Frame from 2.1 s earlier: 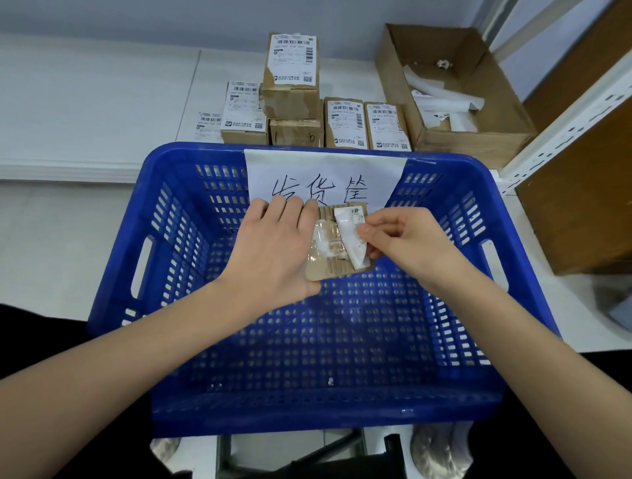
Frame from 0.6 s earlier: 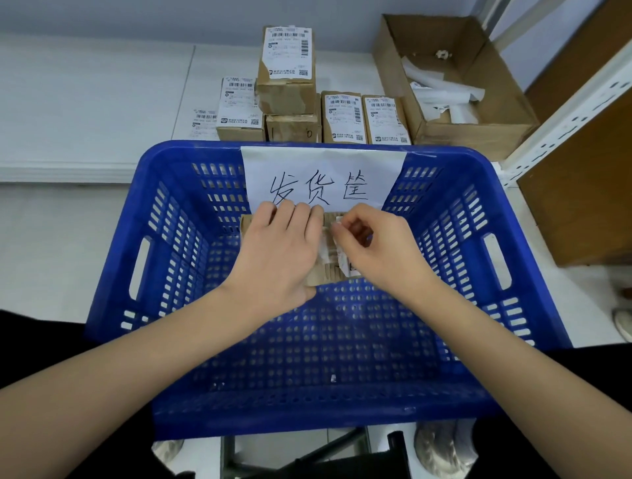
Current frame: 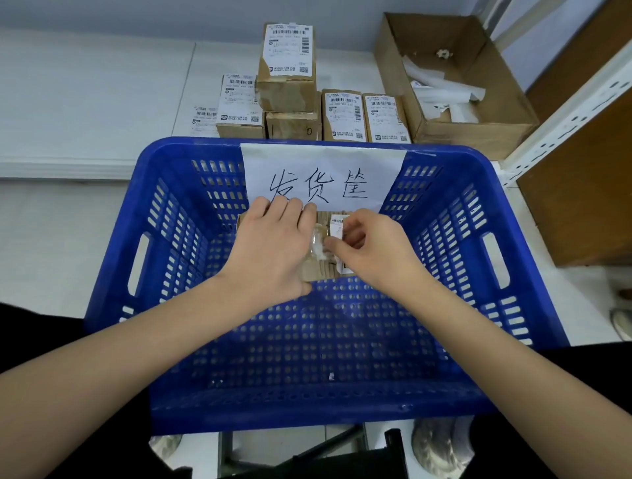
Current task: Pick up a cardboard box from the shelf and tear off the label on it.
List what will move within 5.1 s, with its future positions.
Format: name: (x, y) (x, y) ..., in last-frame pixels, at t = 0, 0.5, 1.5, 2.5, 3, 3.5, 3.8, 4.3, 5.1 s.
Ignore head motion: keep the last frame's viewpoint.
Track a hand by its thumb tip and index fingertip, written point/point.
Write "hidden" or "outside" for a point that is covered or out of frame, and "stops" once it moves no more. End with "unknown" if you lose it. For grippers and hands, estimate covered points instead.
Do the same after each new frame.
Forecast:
small taped cardboard box: (300, 247) (298, 235) (293, 227) (292, 219) (291, 233) (294, 237) (295, 232) (298, 227) (301, 230)
crumpled old white label: (339, 236) (339, 218) (333, 215) (348, 213) (343, 226) (336, 229) (345, 217) (353, 221) (358, 223)
left hand: (294, 297)/(284, 223) (296, 282)/(281, 215) (320, 263)/(294, 195) (316, 249)/(293, 172) (299, 280)/(285, 198) (305, 281)/(295, 207) (307, 271)/(292, 200) (323, 261)/(301, 190) (312, 269)/(297, 194)
right hand: (323, 235)/(338, 233) (334, 228)/(345, 232) (328, 214)/(337, 221) (349, 197)/(358, 211) (345, 212)/(357, 224) (327, 225)/(351, 240) (341, 218)/(350, 230) (349, 211)/(360, 224) (353, 199)/(363, 209)

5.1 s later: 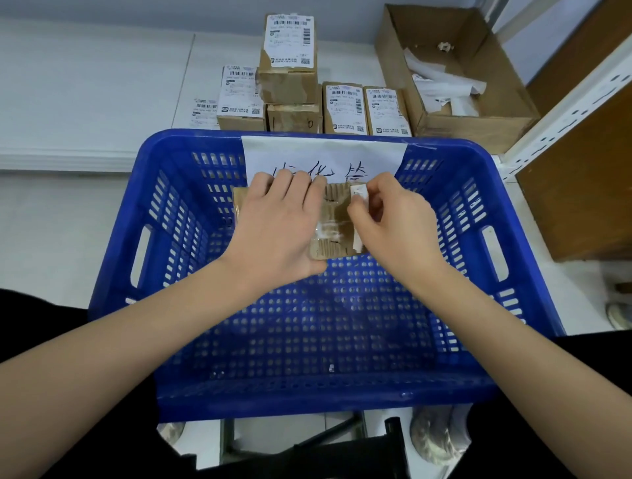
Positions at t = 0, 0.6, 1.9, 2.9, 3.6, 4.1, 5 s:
small taped cardboard box: (303, 222) (298, 226) (291, 214) (287, 220) (287, 204) (284, 199) (290, 200)
crumpled old white label: (359, 214) (350, 227) (343, 186) (337, 213) (345, 197) (350, 189) (363, 190)
left hand: (313, 261)/(299, 186) (310, 274)/(298, 195) (322, 250)/(292, 178) (300, 264)/(287, 194) (304, 239)/(289, 164) (303, 235)/(289, 162) (315, 248)/(297, 160)
right hand: (355, 191)/(364, 201) (346, 200)/(356, 205) (351, 197)/(358, 206) (333, 212)/(341, 215) (343, 193)/(351, 195) (347, 187)/(356, 197) (365, 182)/(357, 198)

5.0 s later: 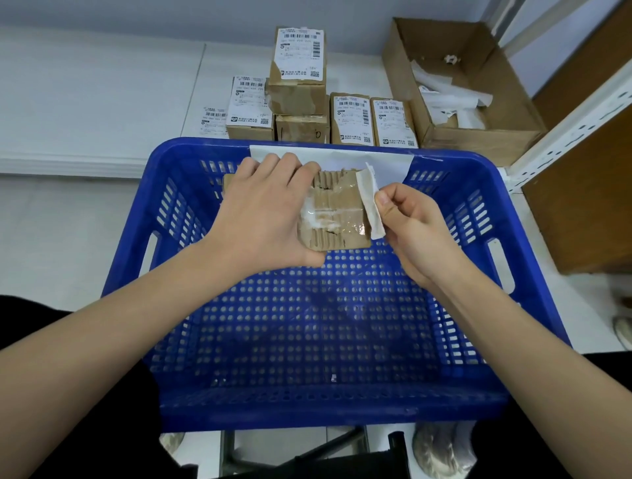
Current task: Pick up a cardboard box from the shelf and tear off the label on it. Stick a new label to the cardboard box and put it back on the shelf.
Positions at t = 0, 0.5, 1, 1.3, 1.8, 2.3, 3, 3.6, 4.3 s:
small taped cardboard box: (298, 211) (294, 221) (297, 225) (297, 228) (301, 233) (300, 227) (310, 212) (400, 129) (413, 64)
crumpled old white label: (371, 202) (359, 208) (351, 227) (352, 228) (349, 228) (361, 198) (382, 191) (475, 99) (459, 94)
left hand: (322, 259)/(306, 172) (314, 265)/(291, 191) (310, 269)/(293, 193) (308, 274)/(295, 197) (313, 283)/(294, 210) (327, 271)/(296, 199) (348, 249)/(326, 163) (428, 161)/(410, 97) (435, 92)/(423, 38)
right hand: (373, 195)/(365, 211) (361, 199)/(354, 192) (342, 219)/(347, 219) (347, 201)/(348, 216) (338, 208)/(338, 208) (369, 178)/(356, 186) (380, 186)/(381, 160) (481, 96)/(484, 92) (461, 100)/(467, 90)

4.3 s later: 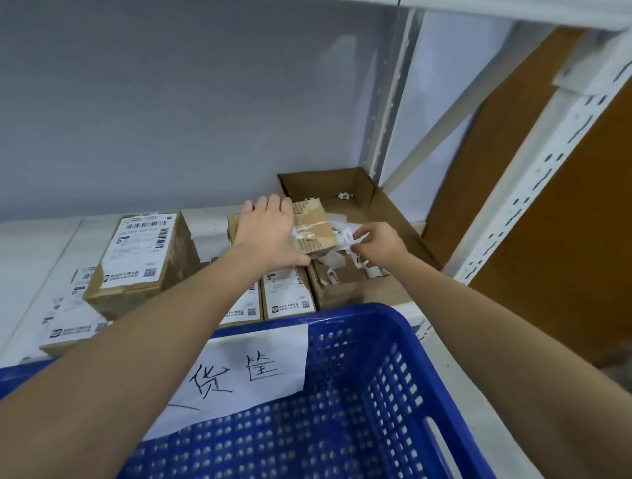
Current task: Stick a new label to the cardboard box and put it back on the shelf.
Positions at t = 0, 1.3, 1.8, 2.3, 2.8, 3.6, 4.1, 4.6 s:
small taped cardboard box: (282, 230) (270, 262) (248, 322) (163, 410) (7, 435) outside (27, 243) outside
crumpled old white label: (348, 239) hidden hidden (328, 272) stops
left hand: (312, 254)/(287, 205) (299, 287)/(275, 228) (291, 367)/(271, 273) (146, 457)/(163, 337) outside outside (59, 336)/(37, 326) (29, 325)/(17, 324)
right hand: (348, 247)/(352, 237) (328, 260)/(326, 219) (277, 380)/(269, 262) (193, 461)/(156, 345) outside/(3, 376) outside (10, 274)/(51, 214) outside/(27, 215)

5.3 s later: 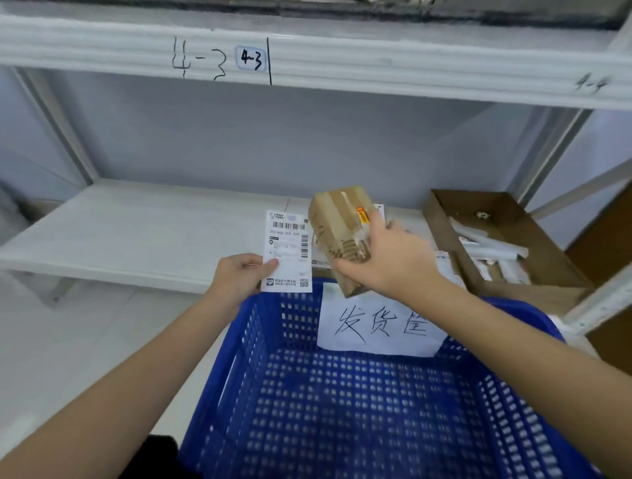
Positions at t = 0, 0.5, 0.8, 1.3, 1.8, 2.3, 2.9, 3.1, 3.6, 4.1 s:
small taped cardboard box: (348, 235) (447, 390) (436, 410) (418, 404) (413, 399) (408, 398) (413, 402) stops
new white shipping label: (287, 251) (375, 345) (393, 370) (389, 359) (390, 354) (392, 353) (399, 362) (396, 363) stops
left hand: (276, 263)/(272, 268) (360, 358)/(365, 370) (380, 386)/(382, 396) (376, 371)/(378, 383) (376, 364)/(377, 380) (377, 363)/(378, 380) (434, 419)/(428, 385) (427, 413)/(426, 392) stops
right hand: (330, 257)/(368, 212) (429, 418)/(468, 351) (409, 438)/(444, 369) (410, 434)/(418, 372) (428, 417)/(418, 405) (434, 422)/(418, 412) (430, 409)/(426, 406) stops

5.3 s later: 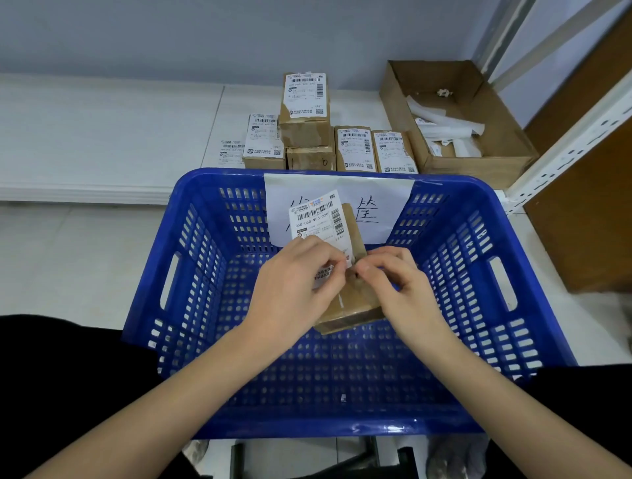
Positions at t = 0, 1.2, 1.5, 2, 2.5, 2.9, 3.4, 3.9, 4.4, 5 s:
new white shipping label: (322, 237) (343, 242) (341, 244) (343, 242) (344, 250) (338, 259) (328, 267) (338, 263) stops
left hand: (343, 261)/(342, 266) (341, 266)/(344, 247) (346, 270)/(344, 253) (329, 261)/(341, 258) (337, 273)/(351, 268) (340, 269)/(341, 272) (341, 268)/(326, 262) (344, 269)/(339, 274) (334, 265)/(334, 263) (326, 252)/(325, 256)
right hand: (353, 266)/(349, 270) (352, 269)/(345, 275) (348, 272)/(344, 273) (350, 272)/(349, 271) (354, 264)/(350, 268) (351, 269)/(347, 270) (342, 277)/(340, 278) (343, 270)/(341, 270) (349, 270)/(347, 272) (353, 266)/(355, 267)

